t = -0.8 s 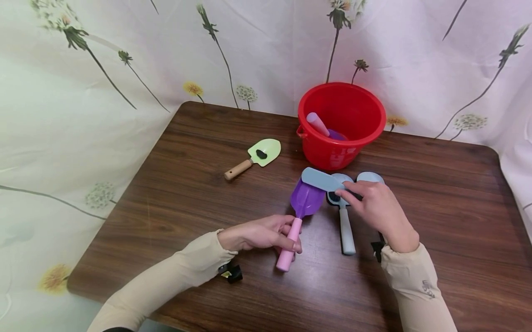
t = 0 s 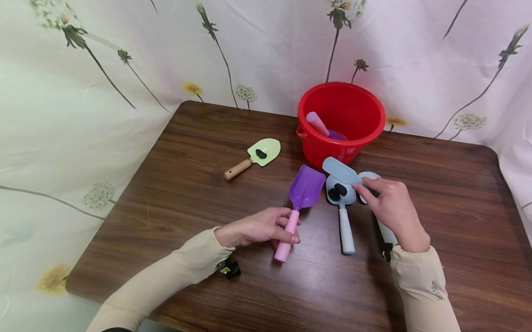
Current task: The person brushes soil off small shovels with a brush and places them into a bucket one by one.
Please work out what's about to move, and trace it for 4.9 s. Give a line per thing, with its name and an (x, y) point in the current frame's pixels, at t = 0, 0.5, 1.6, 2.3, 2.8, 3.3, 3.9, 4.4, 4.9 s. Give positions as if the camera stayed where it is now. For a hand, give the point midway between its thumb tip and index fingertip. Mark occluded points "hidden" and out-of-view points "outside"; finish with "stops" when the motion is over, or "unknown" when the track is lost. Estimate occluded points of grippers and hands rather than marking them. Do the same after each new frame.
purple shovel with pink handle: (298, 207) (294, 202) (297, 203) (299, 207) (299, 210) (299, 210) (301, 210) (304, 215) (304, 217)
light blue brush: (352, 178) (353, 176) (321, 197) (335, 185) (343, 172) (317, 198) (317, 197) (332, 179) (344, 177)
left hand: (288, 234) (285, 225) (287, 223) (288, 232) (288, 236) (290, 233) (288, 237) (289, 241) (289, 244)
right hand: (346, 185) (348, 183) (316, 204) (329, 195) (337, 181) (316, 205) (313, 203) (327, 185) (337, 183)

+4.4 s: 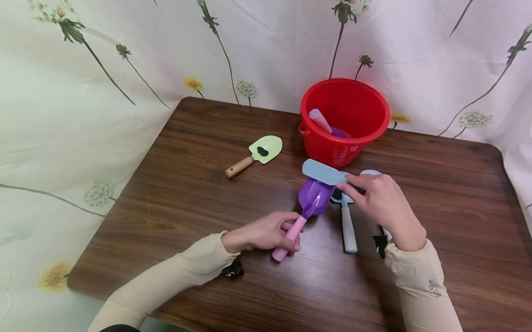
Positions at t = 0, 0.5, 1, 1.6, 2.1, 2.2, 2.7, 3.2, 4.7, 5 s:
purple shovel with pink handle: (306, 214) (307, 216) (305, 212) (307, 211) (311, 214) (311, 214) (302, 204) (301, 202) (303, 208) (302, 212)
light blue brush: (335, 178) (347, 176) (336, 190) (324, 199) (340, 177) (342, 176) (358, 169) (335, 187) (337, 182) (319, 203)
left hand: (291, 240) (291, 242) (291, 239) (293, 238) (296, 242) (296, 242) (293, 232) (294, 229) (294, 239) (295, 238)
right hand: (330, 184) (340, 182) (331, 197) (319, 205) (334, 185) (337, 182) (352, 177) (330, 196) (331, 193) (316, 212)

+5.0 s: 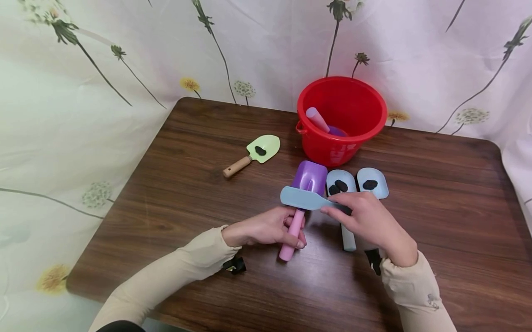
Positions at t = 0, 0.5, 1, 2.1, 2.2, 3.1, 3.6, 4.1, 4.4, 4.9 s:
light blue brush: (317, 202) (321, 195) (340, 175) (329, 198) (332, 195) (344, 176) (318, 203) (327, 189) (336, 181) (345, 181)
right hand: (314, 211) (316, 202) (335, 183) (325, 207) (328, 203) (338, 187) (316, 210) (322, 196) (331, 188) (340, 189)

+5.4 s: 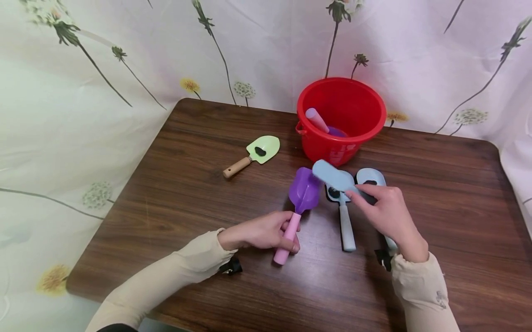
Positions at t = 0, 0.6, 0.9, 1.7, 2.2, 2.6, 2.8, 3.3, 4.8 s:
purple shovel with pink handle: (298, 211) (301, 210) (300, 214) (297, 218) (302, 213) (313, 176) (313, 160) (323, 137) (326, 128)
light blue brush: (342, 183) (328, 199) (335, 192) (344, 183) (346, 195) (337, 197) stops
left hand: (288, 241) (290, 241) (287, 244) (280, 248) (287, 237) (291, 194) (289, 175) (299, 150) (305, 132)
right hand: (338, 194) (324, 207) (331, 200) (340, 193) (336, 202) (333, 204) stops

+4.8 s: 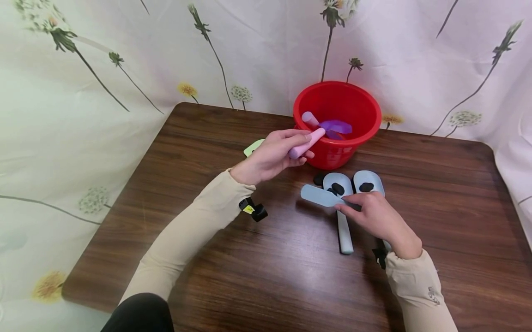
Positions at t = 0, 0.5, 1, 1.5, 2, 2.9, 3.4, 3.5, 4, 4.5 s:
light blue brush: (332, 200) (333, 201) (334, 201) (334, 201) (334, 202) (334, 201) (335, 201) (335, 201) (328, 200) (317, 202)
green shovel with wooden handle: (249, 152) (249, 152) (249, 152) (249, 152) (250, 160) (253, 163) (262, 174) (264, 177) (280, 190) (287, 201)
black lump of soil: (257, 154) (257, 154) (257, 154) (257, 154) (257, 154) (258, 156) (264, 167) (266, 170) (283, 179) (290, 186)
left hand: (301, 135) (283, 130) (247, 143) (224, 161) (226, 165) (235, 174) (252, 189) (255, 192) (269, 209) (280, 222)
right hand: (327, 206) (327, 206) (328, 207) (329, 207) (330, 208) (329, 208) (329, 208) (328, 207) (323, 207) (312, 210)

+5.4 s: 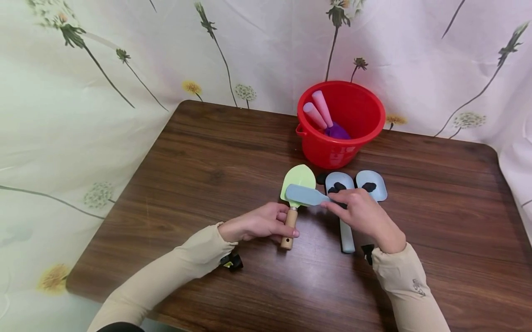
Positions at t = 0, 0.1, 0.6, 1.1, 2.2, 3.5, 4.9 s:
light blue brush: (319, 198) (319, 197) (326, 187) (328, 182) stops
left hand: (286, 229) (287, 229) (288, 234) (289, 233) (283, 241) (287, 240) (288, 241)
right hand: (313, 207) (313, 205) (319, 196) (322, 193) (323, 188) stops

